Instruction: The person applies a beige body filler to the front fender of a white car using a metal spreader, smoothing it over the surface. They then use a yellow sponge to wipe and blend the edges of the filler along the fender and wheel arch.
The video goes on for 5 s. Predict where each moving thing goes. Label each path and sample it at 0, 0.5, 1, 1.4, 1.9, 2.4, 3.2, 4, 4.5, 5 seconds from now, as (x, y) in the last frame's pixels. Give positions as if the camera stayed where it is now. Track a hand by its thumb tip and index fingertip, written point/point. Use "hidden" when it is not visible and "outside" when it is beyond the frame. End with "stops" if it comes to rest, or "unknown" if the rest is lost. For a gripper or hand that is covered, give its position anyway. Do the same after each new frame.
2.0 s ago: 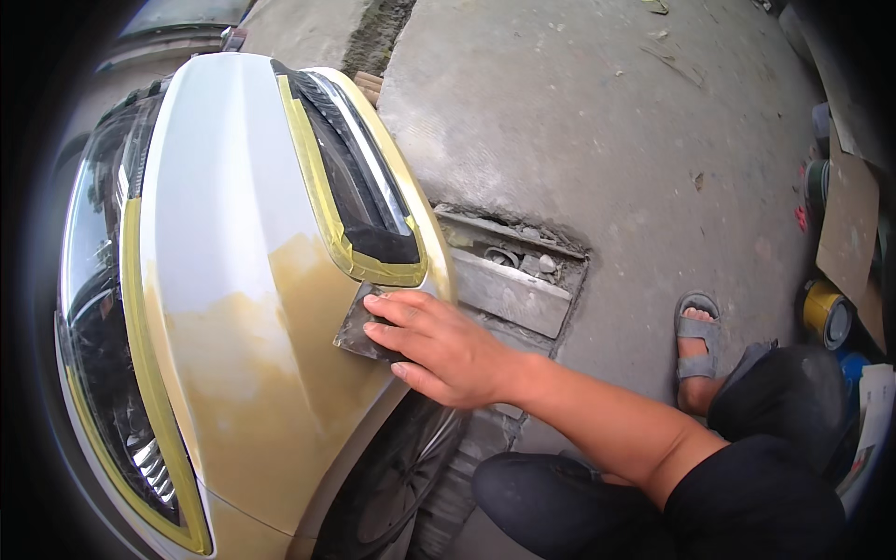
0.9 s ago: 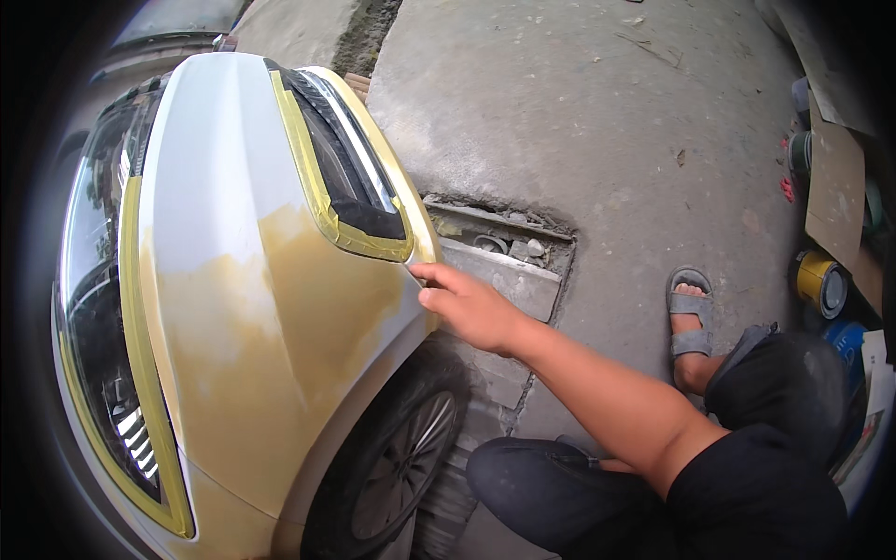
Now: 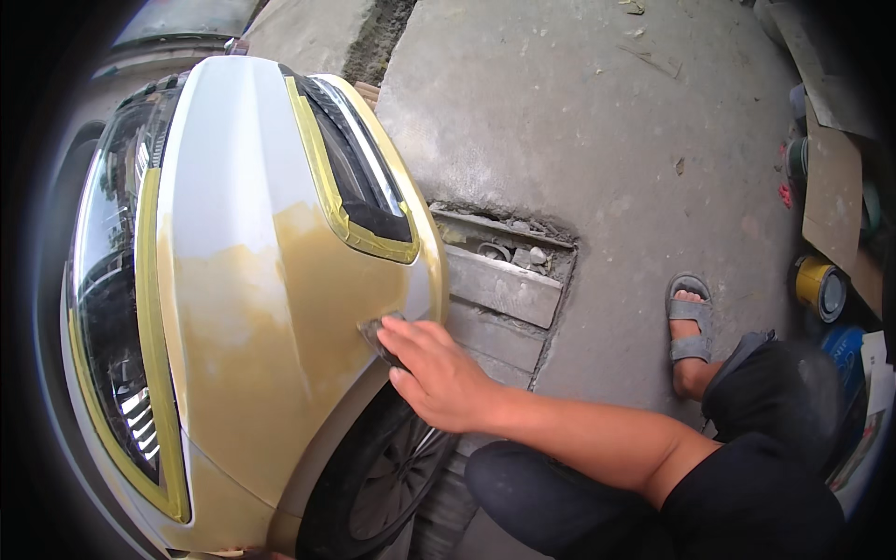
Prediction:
dark metal spreader: (381, 339) (369, 294) (356, 282) (394, 275) (373, 348) (373, 342) (376, 373) (411, 236) (382, 236) (380, 253)
metal plate with beige filler: hidden (222, 556) (224, 557) (223, 556) (222, 556) (221, 558) (244, 547) outside outside outside
left hand: outside/(224, 558) outside/(216, 549) outside/(214, 546) outside/(216, 549) outside/(211, 545) outside/(212, 547) outside/(227, 534) outside/(224, 559) outside/(218, 559) outside/(216, 559)
right hand: (397, 370)/(386, 328) (368, 317)/(371, 281) (358, 304)/(361, 274) (398, 289)/(395, 282) (401, 382)/(385, 340) (387, 378)/(379, 334) (420, 419)/(381, 375) (422, 235)/(389, 224) (384, 229)/(356, 226) (390, 261)/(361, 246)

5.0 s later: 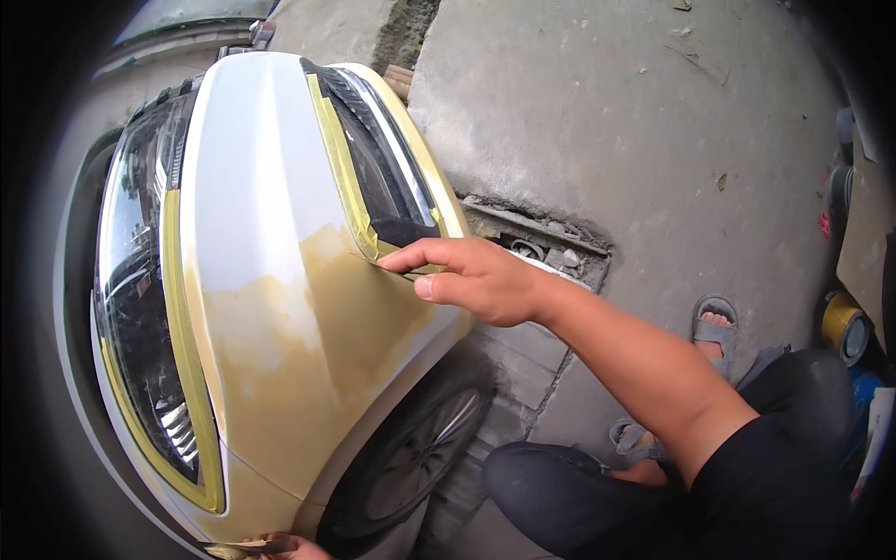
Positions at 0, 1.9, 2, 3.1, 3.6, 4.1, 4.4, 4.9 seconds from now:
dark metal spreader: (409, 277) (444, 292) (444, 292) (421, 290) (416, 298) (402, 283) (392, 322) (370, 501)
metal plate with beige filler: (244, 549) (247, 545) (247, 545) (248, 541) (249, 541) (248, 541) (248, 542) (297, 487)
left hand: (261, 558)/(241, 540) (262, 556)/(249, 541) (262, 557)/(248, 541) (266, 552)/(251, 538) (266, 551)/(249, 537) (265, 550)/(249, 535) (265, 550)/(249, 536) (332, 520)/(302, 484)
right hand: (418, 287)/(390, 267) (447, 308)/(440, 289) (443, 309)/(438, 289) (422, 307)/(420, 285) (414, 317)/(412, 284) (398, 303)/(399, 281) (401, 344)/(394, 314) (430, 527)/(396, 521)

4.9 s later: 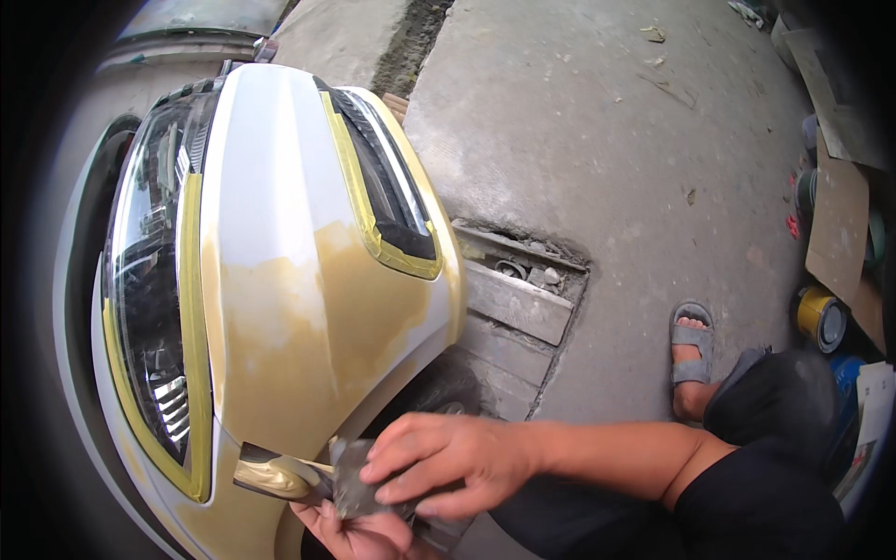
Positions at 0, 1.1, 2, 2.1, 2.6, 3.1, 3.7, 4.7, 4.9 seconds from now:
dark metal spreader: (367, 479) (411, 306) (418, 329) (422, 343) (404, 337) (401, 297) (442, 302) (447, 420) (449, 453)
metal plate with beige filler: (287, 477) hidden (231, 547) (234, 547) (225, 549) (227, 548) (222, 547) (366, 529) (386, 529)
left hand: (322, 514)/(293, 475) (240, 559)/(237, 553) outside/(236, 553) outside/(235, 552) (240, 559)/(225, 544) (242, 559)/(225, 543) (241, 557)/(225, 543) (391, 553)/(358, 524) (406, 555)/(372, 525)
right hand: (427, 507)/(393, 498) (434, 343)/(414, 313) (433, 360)/(424, 326) (438, 372)/(425, 341) (417, 371)/(409, 333) (418, 326)/(411, 294) (442, 325)/(435, 296) (463, 492)/(425, 477) (466, 465)/(439, 428)

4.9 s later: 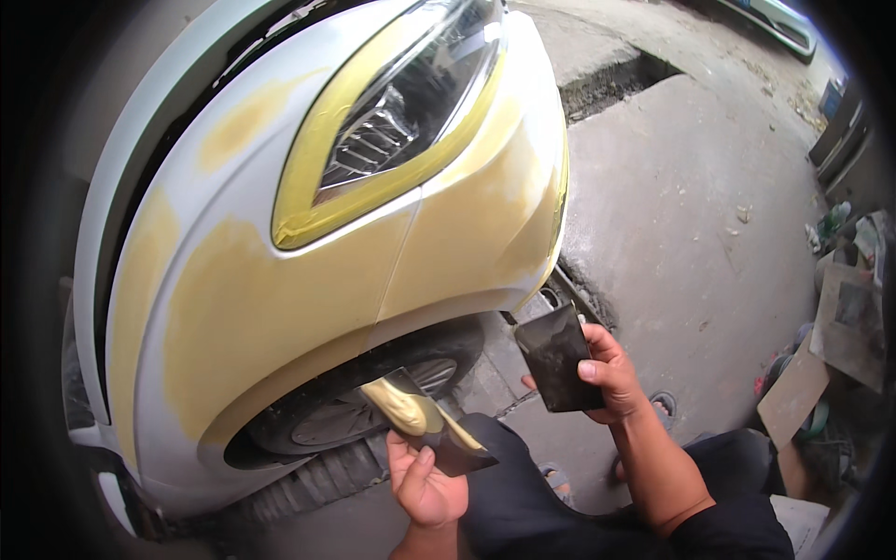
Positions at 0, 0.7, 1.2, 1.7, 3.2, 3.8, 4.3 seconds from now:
dark metal spreader: (559, 360) (536, 430) (501, 440) (438, 450) (585, 368) (562, 370) (152, 326)
metal plate with beige filler: (424, 420) (382, 407) (459, 410) (465, 437) (443, 381) (481, 422) (167, 386)
left hand: (428, 458)/(406, 410) (408, 450)/(365, 401) (442, 444)/(433, 414) (458, 442)/(458, 411) (441, 416)/(423, 366) (467, 448)/(458, 398) (178, 426)/(156, 377)
right hand: (576, 370)/(558, 339) (552, 419)/(542, 376) (503, 423)/(484, 378) (518, 479)/(453, 486) (604, 390)/(605, 322) (589, 387)/(586, 317) (298, 29)/outside

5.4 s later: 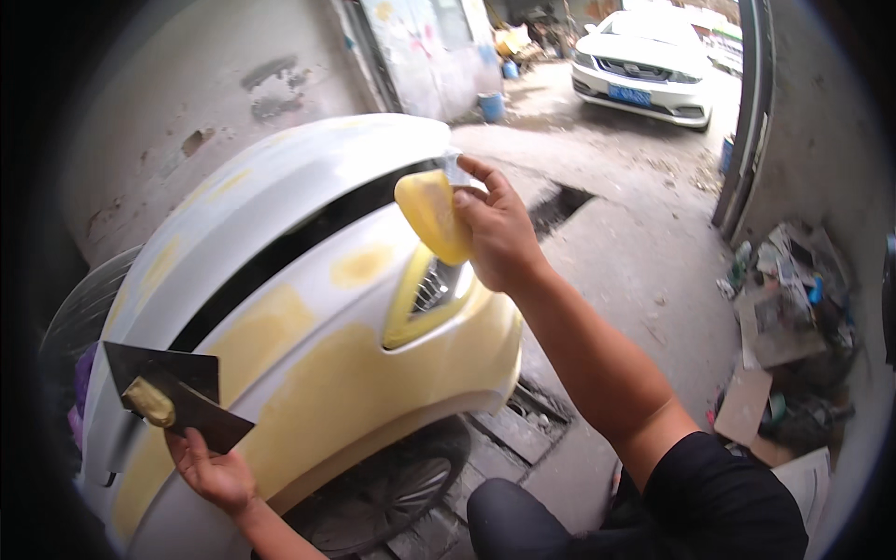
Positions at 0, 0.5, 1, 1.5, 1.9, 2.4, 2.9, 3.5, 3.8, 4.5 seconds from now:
dark metal spreader: (171, 375) (152, 375) (131, 392) (124, 409) (430, 424) (457, 431) (215, 357) hidden hidden hidden
metal plate with beige filler: (182, 409) (151, 408) (129, 421) (132, 440) (448, 467) (476, 466) (222, 409) hidden hidden hidden
yellow sponge pad: (435, 216) (546, 374) (565, 387) (556, 403) (574, 444) (511, 477) (513, 442) (491, 422) (491, 426) (492, 412)
left hand: (184, 432)/(172, 403) (153, 422)/(148, 401) (136, 433)/(134, 411) (126, 445)/(125, 419) (431, 492)/(426, 462) (468, 505)/(468, 469) (222, 441)/(213, 409) (171, 390)/(178, 377) (165, 397)/(169, 404) (178, 417)/(196, 376)
right hand: (455, 199)/(458, 168) (549, 360)/(544, 332) (561, 359)/(562, 355) (560, 399)/(571, 379) (574, 454)/(590, 422) (503, 508)/(492, 498) (520, 441)/(527, 421) (499, 420)/(507, 406) (499, 423)/(510, 412) (499, 415)/(509, 403)

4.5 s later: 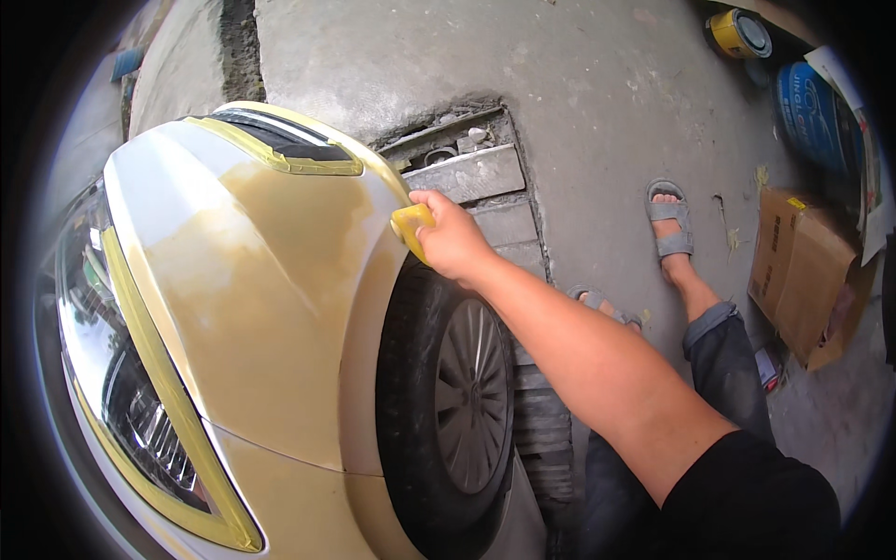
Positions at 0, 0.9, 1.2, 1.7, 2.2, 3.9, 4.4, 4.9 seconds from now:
dark metal spreader: hidden hidden hidden hidden hidden (284, 525) outside (473, 539)
metal plate with beige filler: hidden hidden hidden hidden hidden (351, 543) outside (505, 514)
yellow sponge pad: (414, 231) (387, 292) (377, 333) (366, 404) (367, 457) (414, 553) (415, 439) (384, 439)
left hand: outside outside outside outside outside outside/(350, 550) outside (531, 524)/(483, 526)
right hand: (424, 231)/(415, 199) (399, 296)/(383, 260) (391, 339)/(373, 298) (386, 413)/(360, 379) (397, 467)/(362, 436) outside (456, 443)/(406, 465) (419, 461)/(392, 475)

